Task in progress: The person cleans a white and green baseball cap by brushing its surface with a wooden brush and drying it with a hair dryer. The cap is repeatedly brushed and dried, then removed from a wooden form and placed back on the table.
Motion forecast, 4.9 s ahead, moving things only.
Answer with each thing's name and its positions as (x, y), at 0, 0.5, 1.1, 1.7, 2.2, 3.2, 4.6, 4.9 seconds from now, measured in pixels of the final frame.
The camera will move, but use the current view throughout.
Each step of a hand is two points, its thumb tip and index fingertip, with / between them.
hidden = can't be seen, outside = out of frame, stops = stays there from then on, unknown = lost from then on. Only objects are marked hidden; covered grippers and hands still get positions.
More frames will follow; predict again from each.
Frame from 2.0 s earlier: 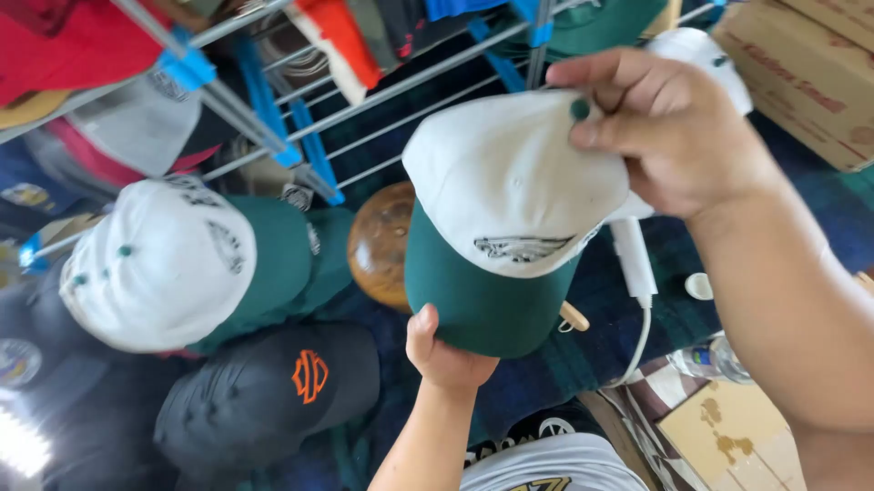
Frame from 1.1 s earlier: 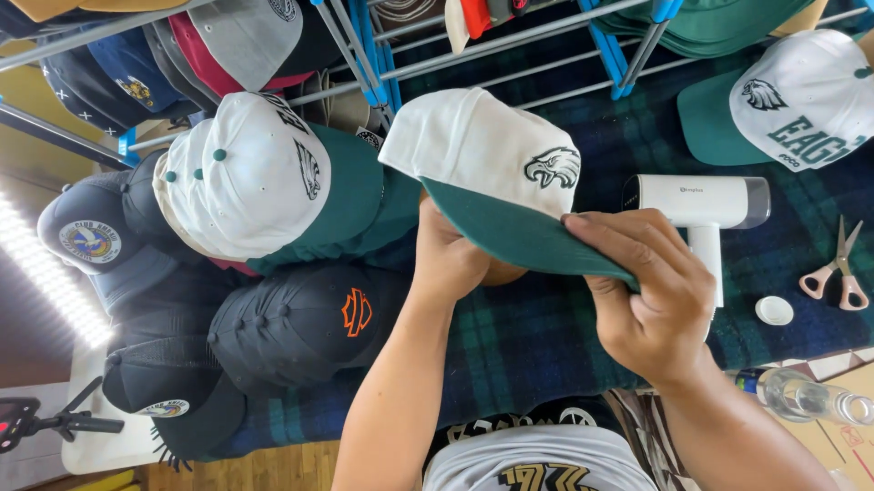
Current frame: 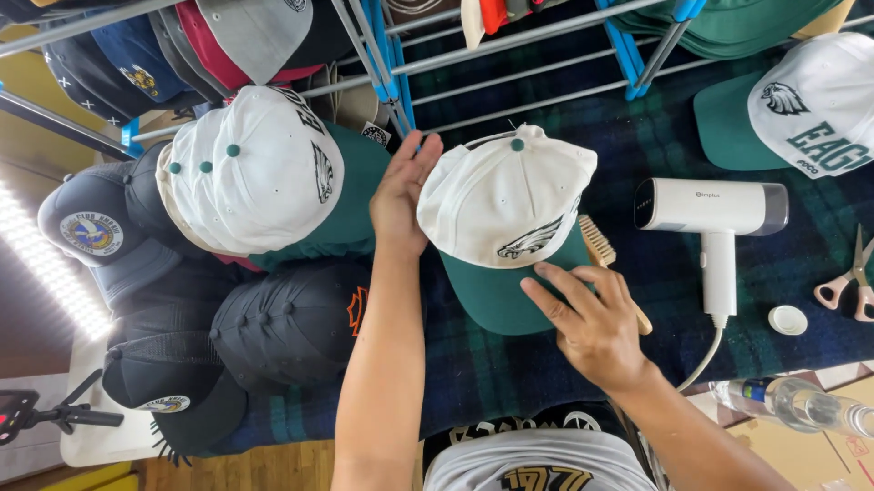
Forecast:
white and green baseball cap: (509, 225) (508, 228) (498, 228) (493, 219) (497, 223) (500, 228) (492, 228) (492, 230)
wooden brush: (606, 263) (606, 263) (606, 263) (606, 263) (606, 263) (606, 263) (617, 181) (601, 142)
left hand: (414, 164)/(417, 136) (432, 188)/(447, 149) (414, 143)/(461, 145) (485, 271)/(409, 191) (434, 148)/(475, 138) (409, 163)/(445, 142) (494, 298)/(437, 254) (494, 299)/(437, 254)
right hand: (567, 295)/(527, 277) (551, 310)/(559, 266) (574, 159)/(519, 137) (525, 276)/(571, 162) (533, 161)/(488, 136) (571, 150)/(545, 123) (601, 216)/(603, 183) (581, 176)/(575, 149)

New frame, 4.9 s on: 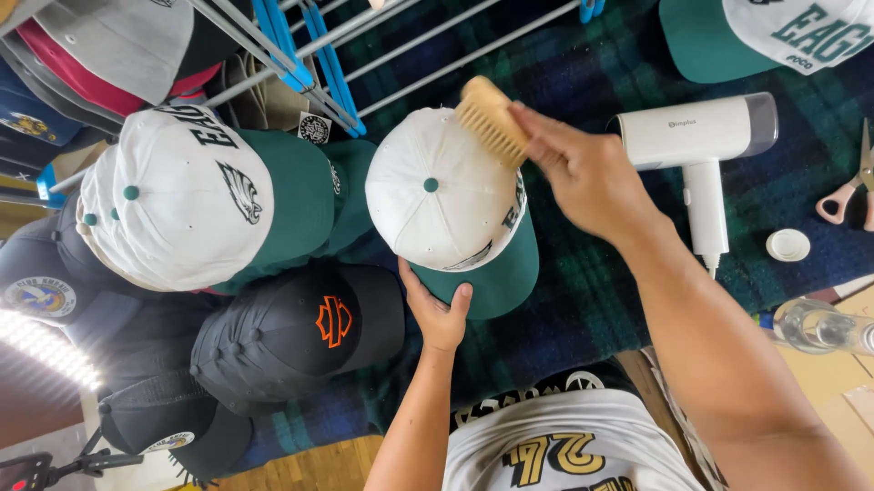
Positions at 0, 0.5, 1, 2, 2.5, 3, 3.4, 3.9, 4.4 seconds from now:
white and green baseball cap: (453, 210) (453, 209) (451, 209) (447, 207) (460, 194) (459, 204) (463, 190) (465, 197) (466, 200)
wooden brush: (503, 128) (450, 142) (492, 196) (547, 264) (393, 296) (553, 271) (386, 288) (595, 256) (586, 205)
left hand: (468, 285)/(401, 247) (464, 286)/(403, 247) (467, 285)/(398, 247) (414, 290)/(390, 244) (403, 295)/(402, 256) (397, 300)/(391, 252) (399, 305)/(384, 261) (418, 294)/(401, 252) (449, 279)/(409, 251)
right hand: (525, 142)/(513, 112) (495, 149)/(452, 124) (515, 144)/(503, 132) (564, 280)/(563, 269) (431, 303)/(410, 290) (604, 269)/(568, 265) (423, 291)/(397, 280) (610, 280)/(606, 256) (608, 228)/(598, 198)

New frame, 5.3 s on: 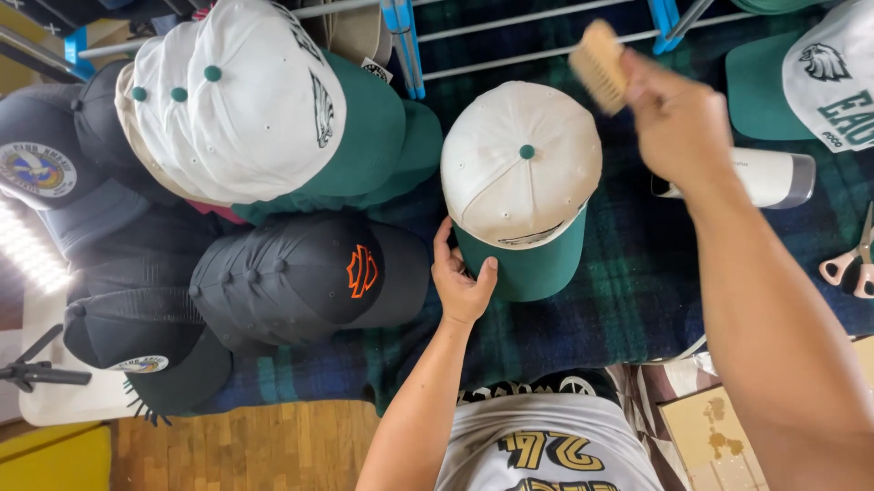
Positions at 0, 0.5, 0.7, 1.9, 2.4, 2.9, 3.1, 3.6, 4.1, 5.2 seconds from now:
white and green baseball cap: (522, 187) (526, 175) (523, 167) (515, 188) (505, 189) (505, 183) (505, 182) (507, 182) (513, 182) (516, 180)
wooden brush: (608, 74) (448, 257) (418, 208) (611, 172) stops
white hair dryer: (744, 180) (744, 180) (744, 180) (737, 185) (746, 234) (674, 266) (656, 276) (682, 254) (671, 259) (664, 263)
left hand: (490, 257)/(451, 218) (467, 254)/(451, 221) (479, 257)/(450, 220) (484, 256)/(453, 218) (471, 259)/(442, 224) (471, 258)/(444, 218) (464, 255)/(445, 217) (462, 255)/(444, 217) (488, 247)/(449, 205) (493, 246)/(453, 207)
right hand: (635, 85)/(629, 56) (491, 277)/(452, 251) (471, 206)/(451, 203) (717, 213)/(739, 227) (690, 264)/(690, 271) (634, 283)/(633, 297) (636, 302)/(618, 321) (628, 282)/(624, 279) (615, 290)/(608, 279) (605, 291)/(602, 283)

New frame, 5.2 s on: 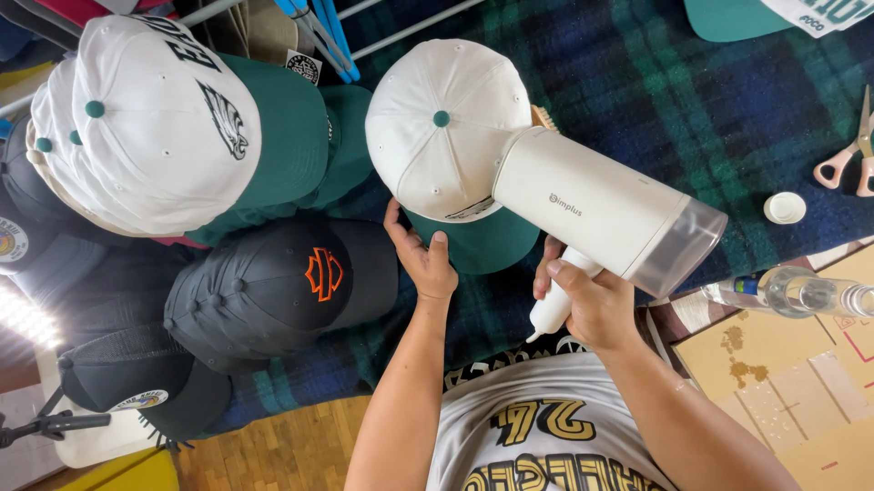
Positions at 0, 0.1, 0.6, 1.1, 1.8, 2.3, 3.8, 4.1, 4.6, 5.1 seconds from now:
white hair dryer: (602, 215) (601, 217) (602, 221) (595, 225) (597, 223) (612, 212) (571, 40) (632, 58) (627, 88) (605, 4)
right hand: (550, 256)/(548, 248) (550, 255)/(551, 249) (548, 261)/(549, 257) (542, 267)/(535, 276) (545, 263)/(546, 259) (565, 253)/(560, 244) (589, 82)/(578, 87) (657, 91)/(621, 113) (658, 113)/(611, 132) (648, 22)/(618, 50)

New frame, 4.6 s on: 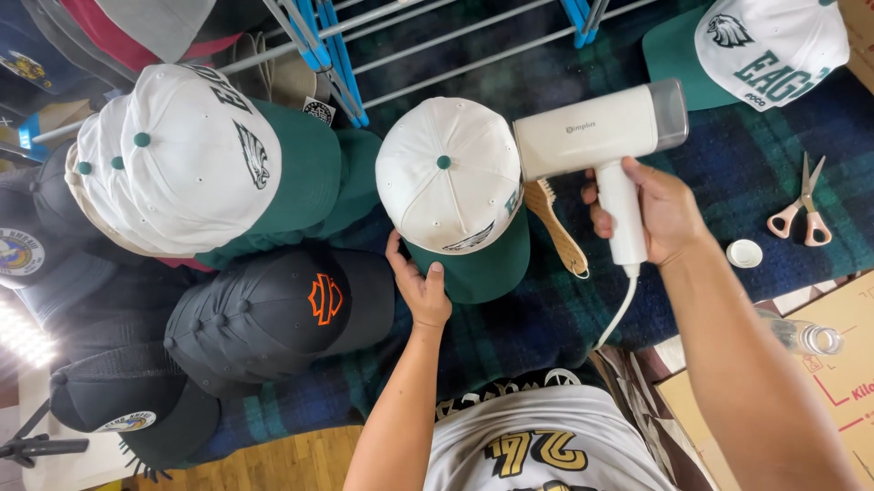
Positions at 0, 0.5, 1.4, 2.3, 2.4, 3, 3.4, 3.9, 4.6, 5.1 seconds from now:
white and green baseball cap: (453, 196) (454, 199) (456, 199) (457, 201) (457, 202) (459, 204) (458, 203) (464, 219) (460, 191) (466, 184)
white hair dryer: (602, 139) (581, 72) (537, 31) (564, 38) (547, 36) (383, 77) (351, 88) (362, 177) (417, 311) (458, 309)
left hand: (432, 259)/(393, 221) (431, 266)/(400, 230) (432, 267)/(401, 231) (431, 266)/(401, 231) (431, 267)/(402, 232) (430, 267)/(400, 231) (429, 268)/(400, 230) (432, 264)/(405, 230) (372, 263)/(403, 228) (387, 265)/(402, 228)
right hand: (628, 161)/(590, 175) (615, 88)/(593, 108) (573, 20)/(558, 64) (605, 33)/(578, 67) (588, 33)/(587, 76) (407, 71)/(418, 64) (368, 85)/(400, 79) (392, 210)/(457, 180) (451, 339)/(459, 318) (490, 336)/(493, 314)

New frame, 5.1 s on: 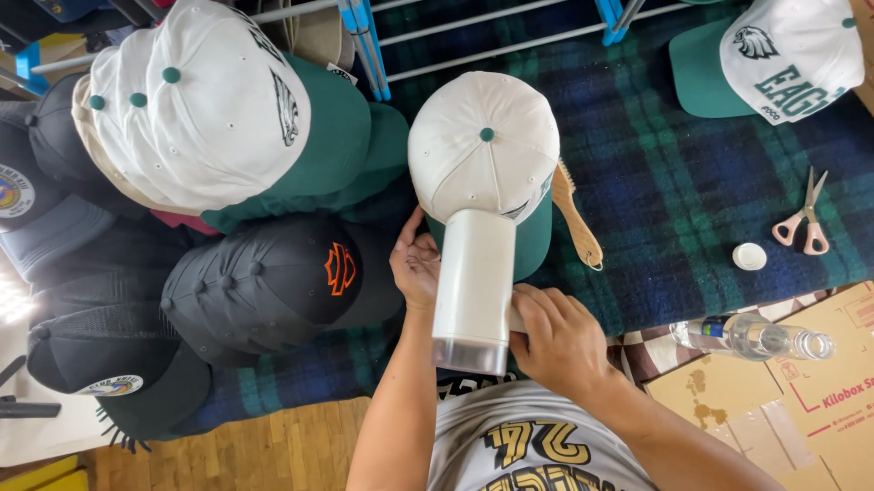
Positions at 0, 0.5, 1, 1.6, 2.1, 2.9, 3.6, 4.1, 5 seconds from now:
white and green baseball cap: (485, 169) (481, 169) (475, 175) (472, 175) (477, 176) (480, 178) (486, 180) (486, 182) (495, 206)
white hair dryer: (477, 291) (484, 292) (569, 277) (574, 269) (608, 242) (649, 93) (551, 31) (470, 49) (312, 212)
left hand: (397, 244)/(415, 209) (395, 244)/(412, 212) (403, 245)/(411, 212) (417, 246)/(414, 215) (419, 244)/(416, 214) (435, 240)/(421, 212) (439, 241)/(422, 210) (433, 240)/(422, 208) (422, 245)/(428, 210)
right hand: (507, 320)/(513, 297) (514, 321)/(520, 299) (577, 299)/(581, 286) (531, 296)/(532, 289) (560, 271)/(559, 255) (670, 143)/(648, 147) (579, 43)/(600, 89) (495, 49)/(522, 50) (338, 189)/(370, 191)

